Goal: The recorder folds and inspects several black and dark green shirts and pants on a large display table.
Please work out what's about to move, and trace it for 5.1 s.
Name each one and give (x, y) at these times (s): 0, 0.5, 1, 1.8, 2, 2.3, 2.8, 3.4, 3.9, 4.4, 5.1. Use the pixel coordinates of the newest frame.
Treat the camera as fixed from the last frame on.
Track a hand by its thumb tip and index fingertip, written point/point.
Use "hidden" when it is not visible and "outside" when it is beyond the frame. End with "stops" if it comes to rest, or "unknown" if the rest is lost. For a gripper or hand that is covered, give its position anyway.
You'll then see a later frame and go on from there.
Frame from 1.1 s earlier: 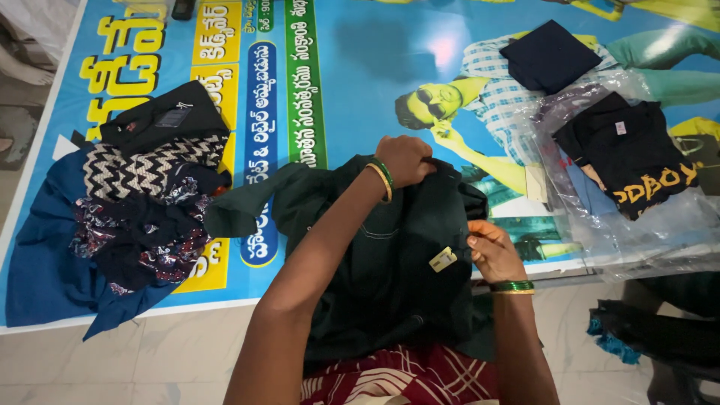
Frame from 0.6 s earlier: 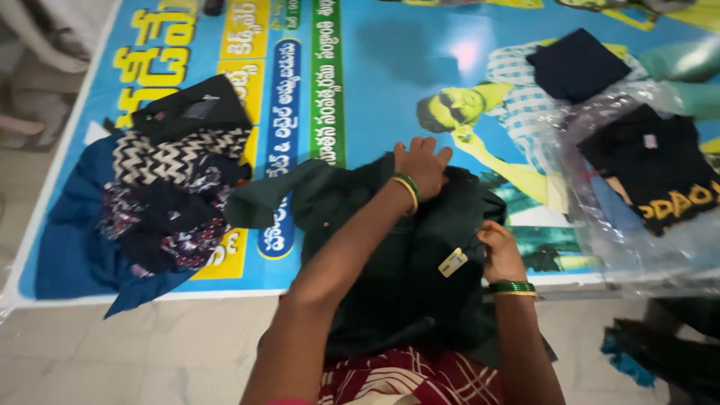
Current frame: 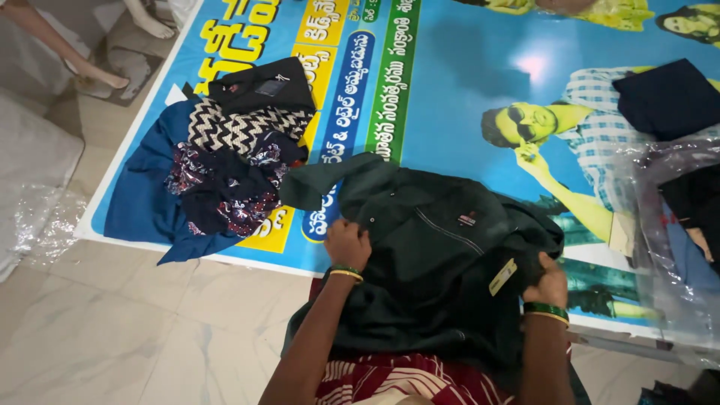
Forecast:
dark green button-up shirt: (425, 270) (432, 263) (435, 266) (442, 271) (445, 274) stops
left hand: (367, 234)/(359, 229) (398, 188)/(390, 189) (393, 209)/(390, 204) (405, 203)/(401, 202) (446, 218)/(444, 213) (464, 242)/(465, 239) (467, 245)/(466, 241) (475, 255)/(475, 253) (467, 247)/(468, 247) (477, 258)/(477, 254) (470, 253)/(470, 251)
right hand: (543, 254)/(537, 250) (535, 257)/(536, 256) (532, 255)/(535, 265) (525, 247)/(529, 244) (500, 241)/(503, 239) (470, 246)/(469, 244) (471, 253)/(470, 250) (483, 261)/(482, 266) (494, 270)/(495, 273) (488, 266)/(487, 266) (486, 261)/(483, 263)

